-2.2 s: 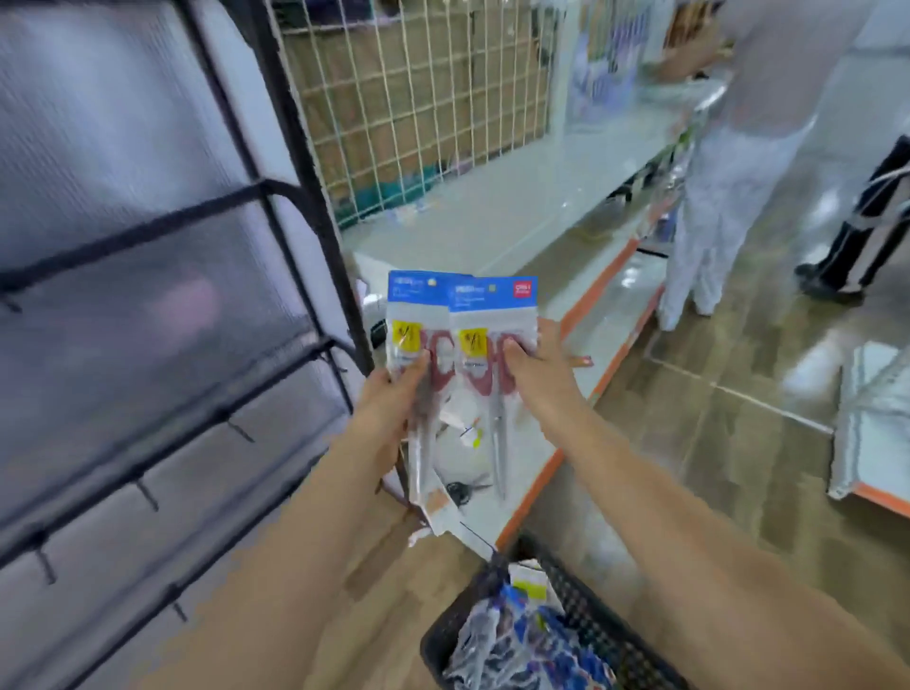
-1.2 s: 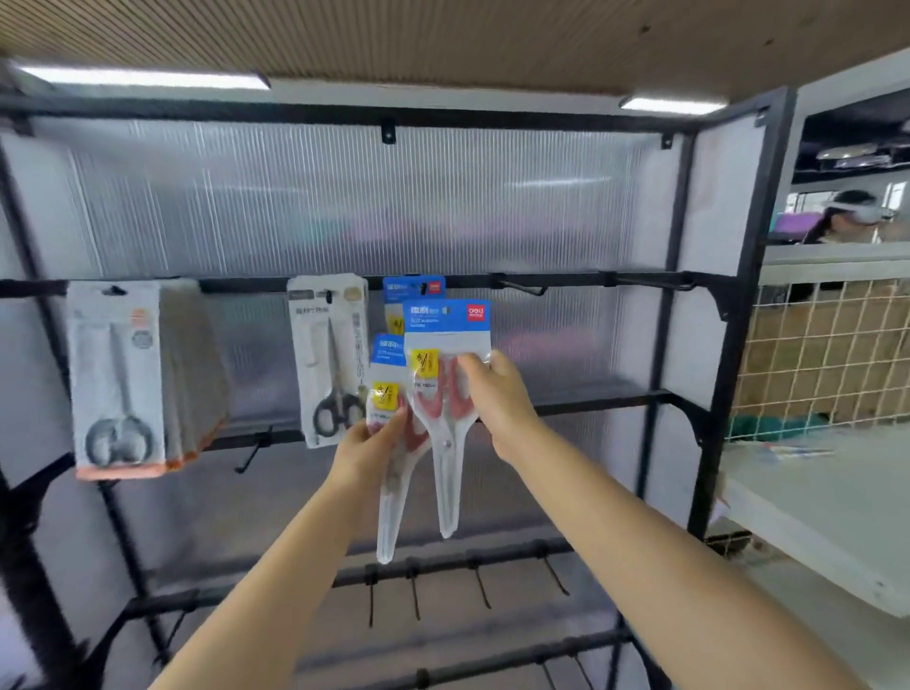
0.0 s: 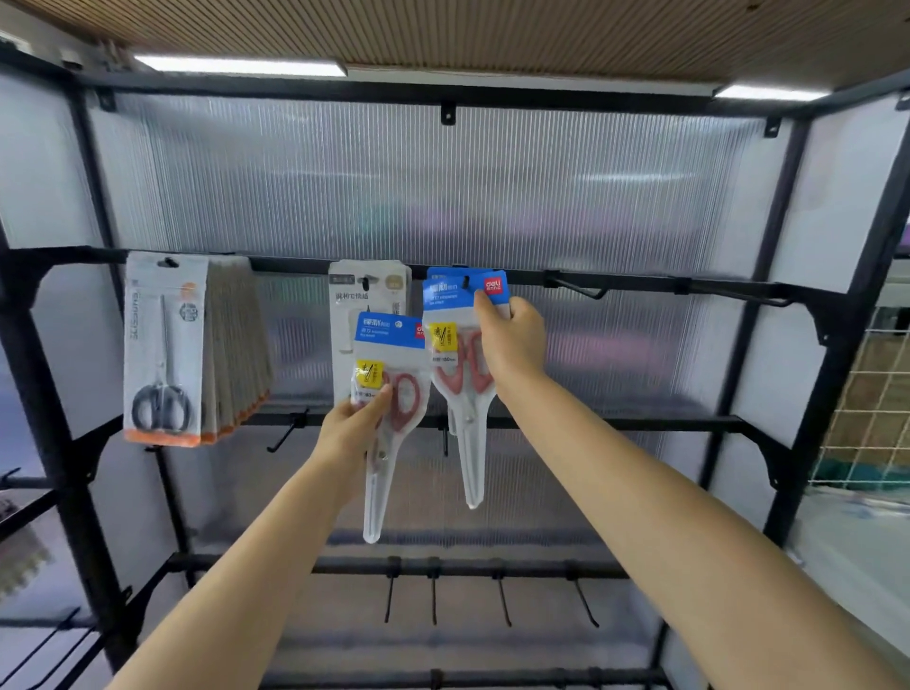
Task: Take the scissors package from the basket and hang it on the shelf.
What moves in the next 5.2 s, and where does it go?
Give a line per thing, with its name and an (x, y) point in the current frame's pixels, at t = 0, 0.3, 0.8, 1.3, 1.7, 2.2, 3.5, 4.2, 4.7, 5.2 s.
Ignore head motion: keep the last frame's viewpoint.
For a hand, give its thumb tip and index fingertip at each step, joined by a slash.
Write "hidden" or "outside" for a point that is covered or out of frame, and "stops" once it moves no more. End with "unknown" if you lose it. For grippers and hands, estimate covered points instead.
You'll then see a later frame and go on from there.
red scissors pack with blue header: (466, 366) (464, 346) (462, 334) (455, 298) (455, 298) hidden hidden hidden hidden hidden
red scissors pack with blue header: (388, 400) (385, 400) (401, 388) (438, 400) (466, 388) (465, 362) (459, 345) (457, 338) stops
left hand: (392, 386)/(390, 396) (388, 384)/(389, 390) (399, 377)/(401, 381) (436, 393)/(434, 397) (466, 404)/(466, 401) (461, 398)/(463, 394) (462, 370)/(461, 383) (457, 360)/(456, 368) (467, 389)/(460, 365) (649, 586)/(638, 531)
right hand: (481, 289)/(481, 312) (478, 288)/(486, 304) (474, 284)/(487, 295) (488, 300)/(490, 284) (487, 311)/(486, 306) (486, 264)/(477, 264) (479, 278)/(467, 270) (478, 286)/(467, 260) (511, 379)/(525, 333) (706, 615)/(738, 539)

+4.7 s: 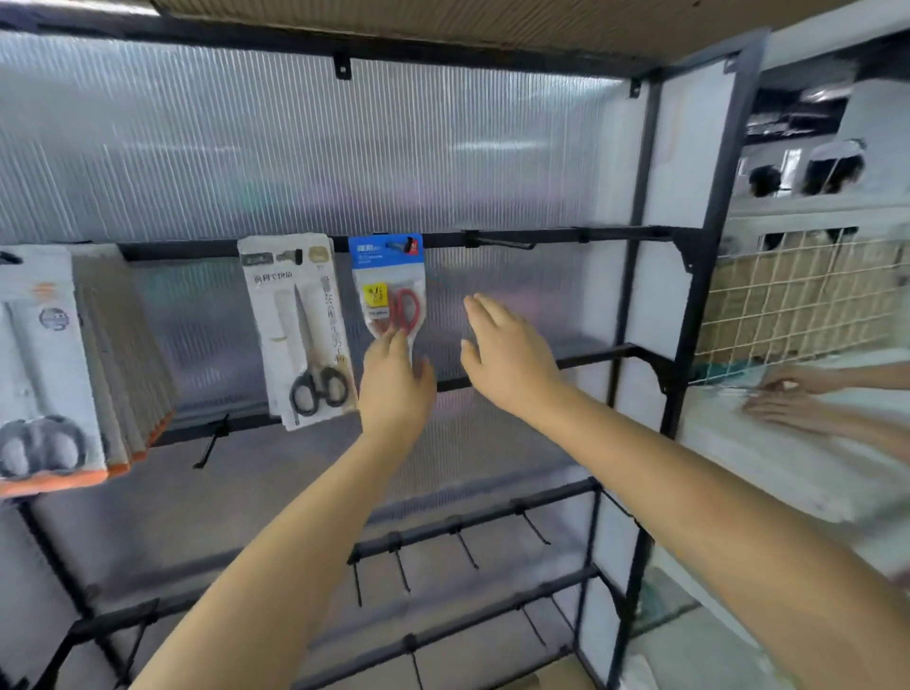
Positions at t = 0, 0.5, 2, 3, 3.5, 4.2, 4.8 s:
left hand: (419, 356)/(404, 334) (620, 488)/(599, 446) outside outside outside outside outside
right hand: (464, 337)/(468, 291) (668, 495)/(678, 430) outside outside outside outside outside

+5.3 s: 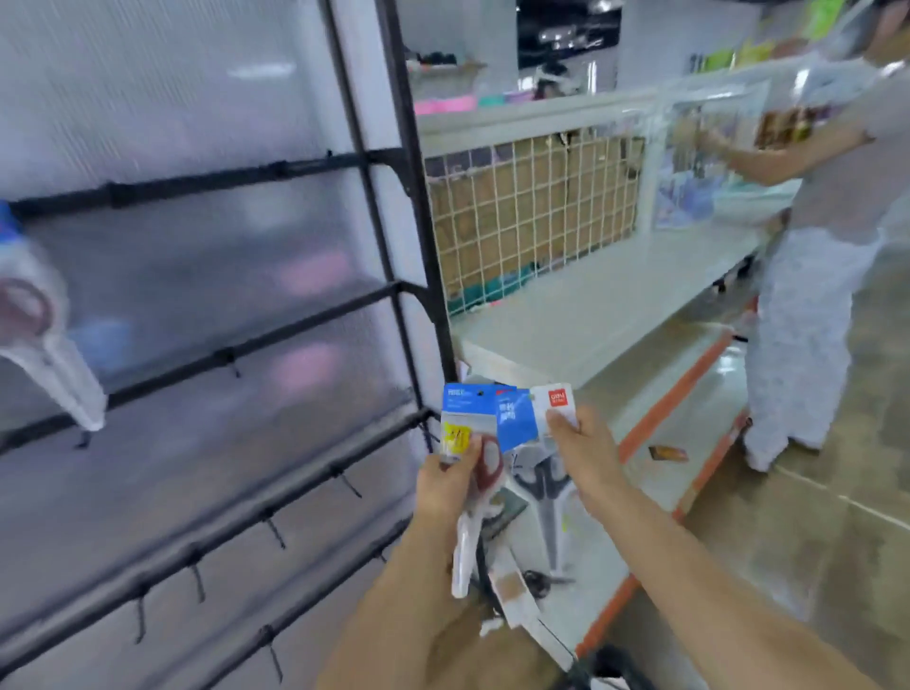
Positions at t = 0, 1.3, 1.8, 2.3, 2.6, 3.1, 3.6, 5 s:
red scissors pack with blue header: (475, 462) outside (29, 372) (42, 368) (39, 358) (20, 367) (46, 371) outside
gray scissors pack with blue-white header: (540, 462) (158, 278) (176, 279) (178, 281) (171, 276) (162, 271) (121, 271) (121, 271)
left hand: (492, 432)/(486, 455) outside (24, 335)/(24, 362) (33, 336)/(39, 356) (33, 330)/(37, 350) (10, 337)/(21, 358) (42, 343)/(52, 355) outside
right hand: (548, 413)/(546, 420) (141, 194)/(143, 207) (156, 182)/(165, 208) (169, 204)/(183, 214) (161, 206)/(174, 217) (158, 207)/(166, 217) (106, 225)/(139, 239) outside

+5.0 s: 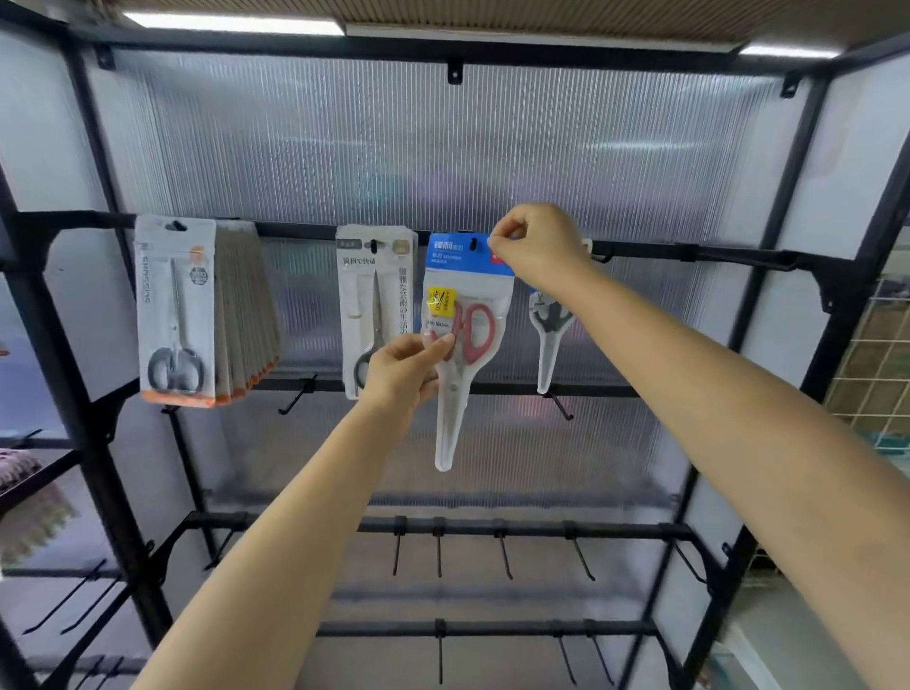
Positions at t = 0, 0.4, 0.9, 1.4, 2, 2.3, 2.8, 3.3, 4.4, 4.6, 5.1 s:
red scissors pack with blue header: (464, 329) (460, 322) (465, 305) stops
left hand: (450, 342)/(446, 348) (444, 329)/(444, 337) (451, 313)/(453, 326) (452, 311)/(453, 325) (489, 376)/(473, 370) (568, 487)/(562, 433) outside outside outside outside outside
right hand: (496, 237)/(491, 246) (494, 239)/(489, 248) (489, 238)/(486, 244) (491, 251)/(486, 228) (525, 364)/(534, 335) (612, 508)/(637, 466) outside outside outside outside outside

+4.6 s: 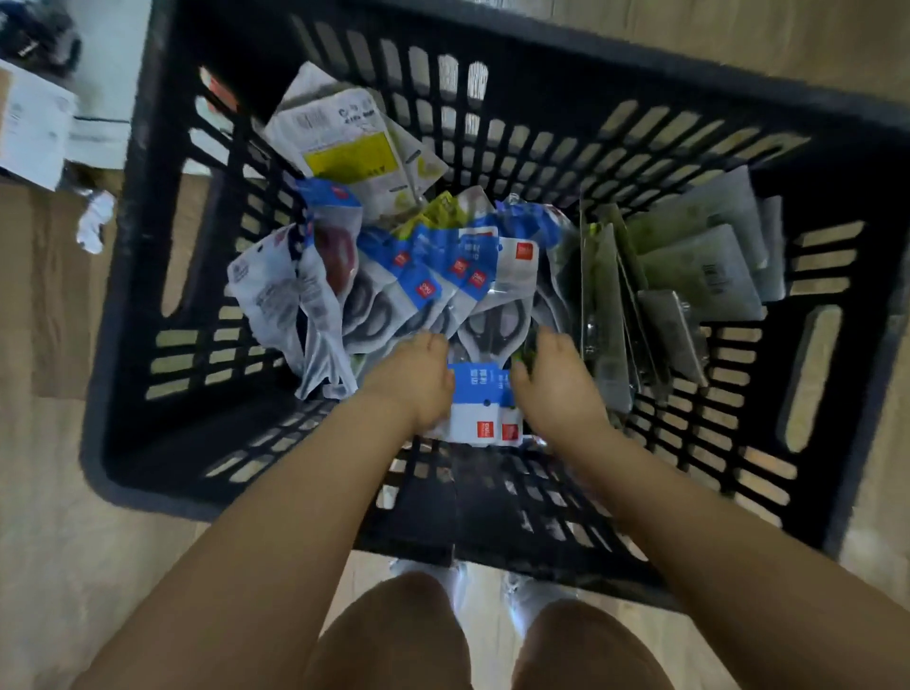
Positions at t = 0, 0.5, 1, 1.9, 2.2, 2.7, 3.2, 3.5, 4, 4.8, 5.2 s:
gray scissors pack with blue-white header: (500, 299) (494, 288) (515, 292) (506, 285) (392, 47) hidden hidden hidden hidden hidden hidden
black scissors pack with blue header: (458, 292) (458, 292) (447, 303) (403, 285) (148, 110) hidden hidden hidden hidden hidden hidden
left hand: (445, 366)/(438, 352) (444, 330)/(424, 278) (452, 326)/(410, 262) (401, 268)/(387, 260) (208, 99)/(177, 120) unknown
right hand: (520, 358)/(533, 331) (487, 306)/(513, 292) (512, 302)/(533, 284) (523, 265)/(522, 257) outside/(438, 12) unknown

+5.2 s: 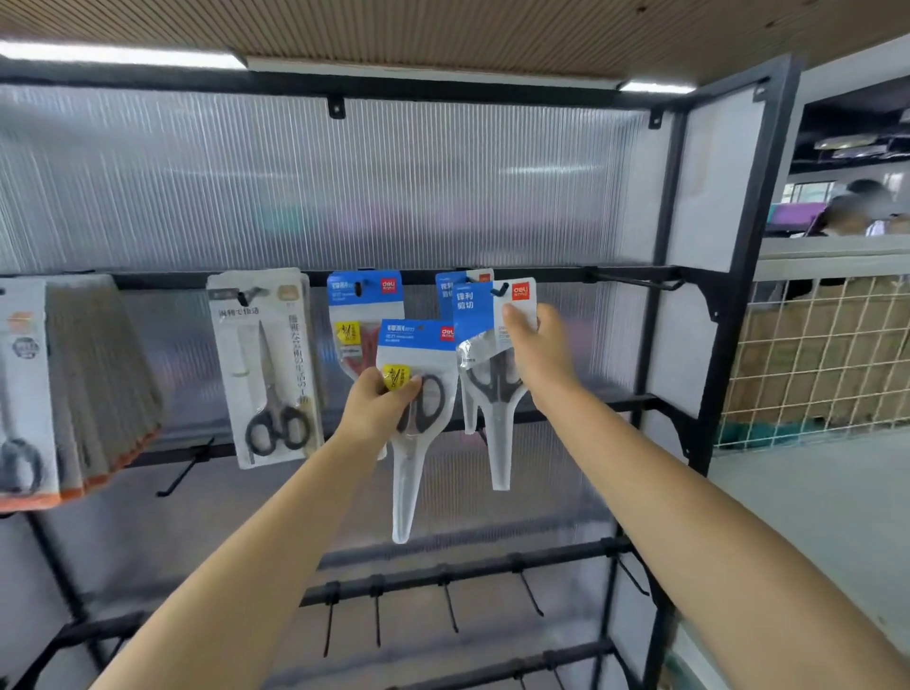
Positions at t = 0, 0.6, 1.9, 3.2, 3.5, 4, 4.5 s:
gray scissors pack with blue-white header: (495, 368) (473, 344) (449, 328) (449, 328) (449, 328) hidden hidden
black scissors pack with blue header: (415, 405) (405, 398) (505, 394) (493, 356) (479, 344) (465, 334) (469, 336)
left hand: (417, 377)/(407, 373) (401, 375)/(393, 371) (496, 432)/(491, 426) (483, 383)/(481, 398) (467, 368)/(465, 379) (453, 357)/(452, 366) (462, 349)/(441, 348)
right hand: (509, 302)/(510, 309) (486, 294)/(486, 300) (511, 309)/(514, 309) (509, 283)/(509, 285) (496, 280)/(494, 280) (494, 287)/(485, 272) (515, 318)/(521, 281)

